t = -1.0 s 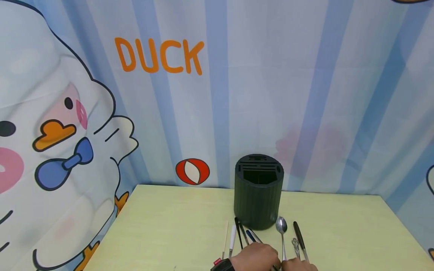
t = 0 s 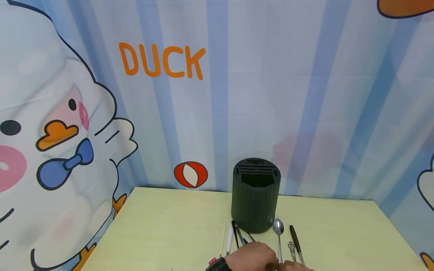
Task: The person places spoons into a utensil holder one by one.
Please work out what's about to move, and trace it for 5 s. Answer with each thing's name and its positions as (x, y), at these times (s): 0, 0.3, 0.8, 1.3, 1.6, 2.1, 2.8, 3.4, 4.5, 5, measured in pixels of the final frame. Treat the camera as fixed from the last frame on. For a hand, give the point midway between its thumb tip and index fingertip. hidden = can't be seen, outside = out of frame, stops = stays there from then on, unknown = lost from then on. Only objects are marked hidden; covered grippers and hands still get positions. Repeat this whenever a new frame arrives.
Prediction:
blue metallic spoon: (245, 242) (255, 245) (274, 251) (259, 226) (259, 224) (260, 225) (257, 212) (261, 190) (257, 149) (255, 150)
left hand: (271, 264) (272, 258) (268, 243) (259, 218) (256, 215) (259, 217) (255, 206) (258, 185) (255, 147) (253, 149)

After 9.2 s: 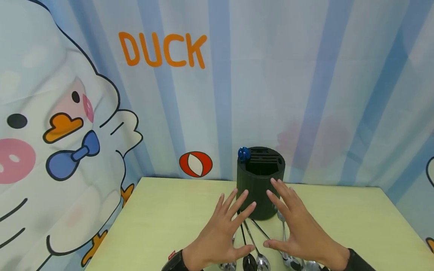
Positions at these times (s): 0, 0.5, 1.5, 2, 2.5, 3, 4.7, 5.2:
black spoon: (245, 241) (245, 241) (242, 231) (242, 233) (250, 246) (245, 231) (247, 229) (252, 223)
left hand: (250, 216) (247, 233) (245, 243) (246, 244) (250, 234) (248, 222) (245, 214) (251, 218)
right hand: (263, 210) (251, 232) (243, 240) (242, 237) (248, 224) (248, 227) unknown

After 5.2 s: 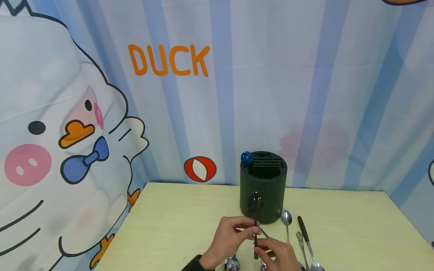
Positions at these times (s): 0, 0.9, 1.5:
black spoon: (256, 224) (261, 216) (265, 198)
left hand: (254, 220) (259, 215) (262, 200)
right hand: (250, 238) (256, 231) (259, 216)

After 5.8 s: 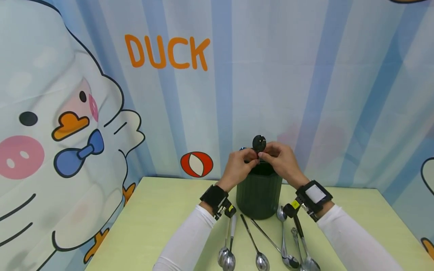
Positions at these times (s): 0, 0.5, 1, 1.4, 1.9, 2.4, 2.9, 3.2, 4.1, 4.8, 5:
black spoon: (258, 151) (259, 153) (260, 156) (259, 156) (259, 160) stops
left hand: (255, 157) (253, 153) (254, 155) (254, 153) (254, 157) (252, 157) (243, 157) (239, 179) (237, 230) (235, 246) (235, 249)
right hand: (256, 151) (256, 155) (258, 154) (257, 153) (256, 158) (256, 159) (258, 154) (253, 177) (239, 225) (234, 235) (233, 236)

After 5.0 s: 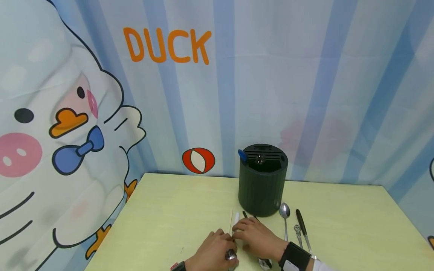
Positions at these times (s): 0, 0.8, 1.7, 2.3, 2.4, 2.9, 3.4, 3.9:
silver spoon with white handle: (234, 239) (241, 239) (246, 219) (254, 206) (255, 204) (260, 198) (267, 196) (274, 191)
left hand: (236, 248) (236, 243) (218, 196) (251, 213) (254, 214) (258, 213) (262, 211) (268, 204)
right hand: (235, 234) (235, 233) (243, 215) (250, 204) (251, 203) (256, 200) (266, 190) (271, 186)

